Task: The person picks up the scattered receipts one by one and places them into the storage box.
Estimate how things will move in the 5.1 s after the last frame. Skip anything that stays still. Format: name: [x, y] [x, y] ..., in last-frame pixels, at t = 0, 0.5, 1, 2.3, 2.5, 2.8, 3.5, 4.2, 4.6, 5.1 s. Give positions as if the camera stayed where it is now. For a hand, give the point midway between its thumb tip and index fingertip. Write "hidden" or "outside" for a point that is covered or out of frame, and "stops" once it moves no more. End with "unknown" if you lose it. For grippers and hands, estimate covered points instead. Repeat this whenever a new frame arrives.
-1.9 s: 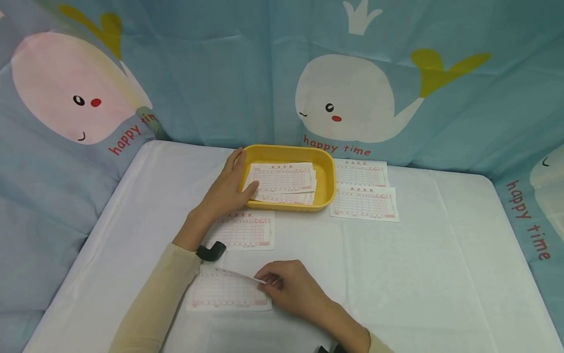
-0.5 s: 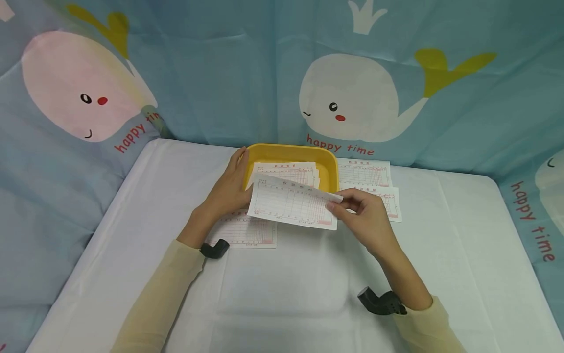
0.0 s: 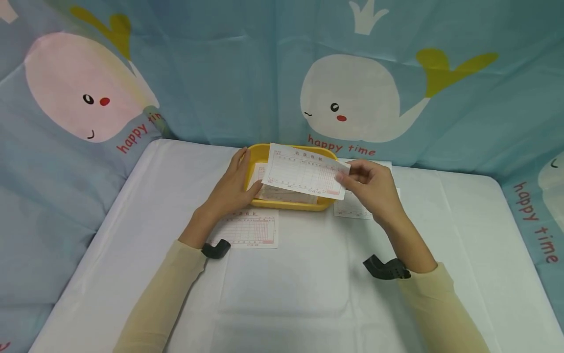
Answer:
white receipt with red print: [306, 172] [305, 169] [285, 187] stops
right hand: [334, 173] [329, 166] [330, 157] [252, 232] [246, 233] [247, 230] [252, 231] [256, 238] [258, 241] [256, 236]

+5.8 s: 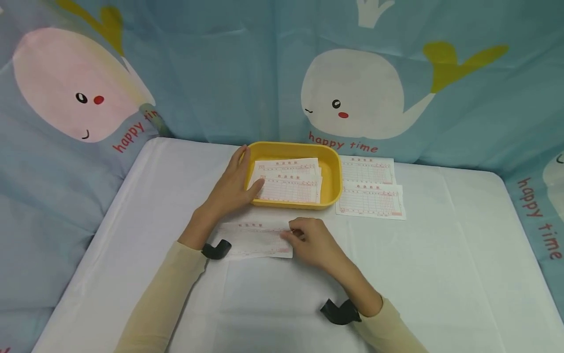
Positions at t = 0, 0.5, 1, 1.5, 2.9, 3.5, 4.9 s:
white receipt with red print: [256, 240] [274, 227] [307, 185] [306, 171] [290, 176] stops
right hand: [283, 241] [302, 222] [337, 183] [330, 164] [370, 170] [383, 186] [391, 196]

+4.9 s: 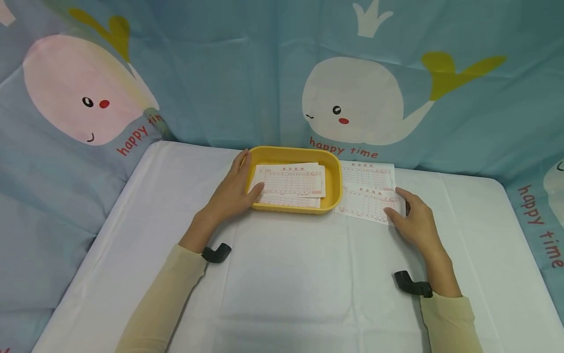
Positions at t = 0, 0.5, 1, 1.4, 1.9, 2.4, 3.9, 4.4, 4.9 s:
white receipt with red print: [369, 206] [368, 208] [369, 210] [384, 186] [341, 177] [307, 183] [296, 191] stops
right hand: [390, 201] [390, 206] [397, 207] [418, 193] [368, 178] [328, 175] [383, 169] [383, 169] [380, 172]

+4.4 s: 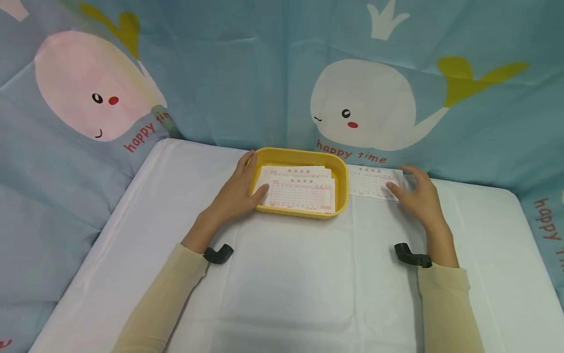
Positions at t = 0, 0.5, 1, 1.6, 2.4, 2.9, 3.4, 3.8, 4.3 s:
white receipt with red print: [375, 182] [374, 181] [376, 184] [376, 193] [390, 182] [403, 167] [374, 169] [339, 171] [308, 174]
right hand: [392, 175] [388, 178] [390, 178] [391, 188] [417, 182] [425, 170] [388, 174] [361, 175] [323, 167]

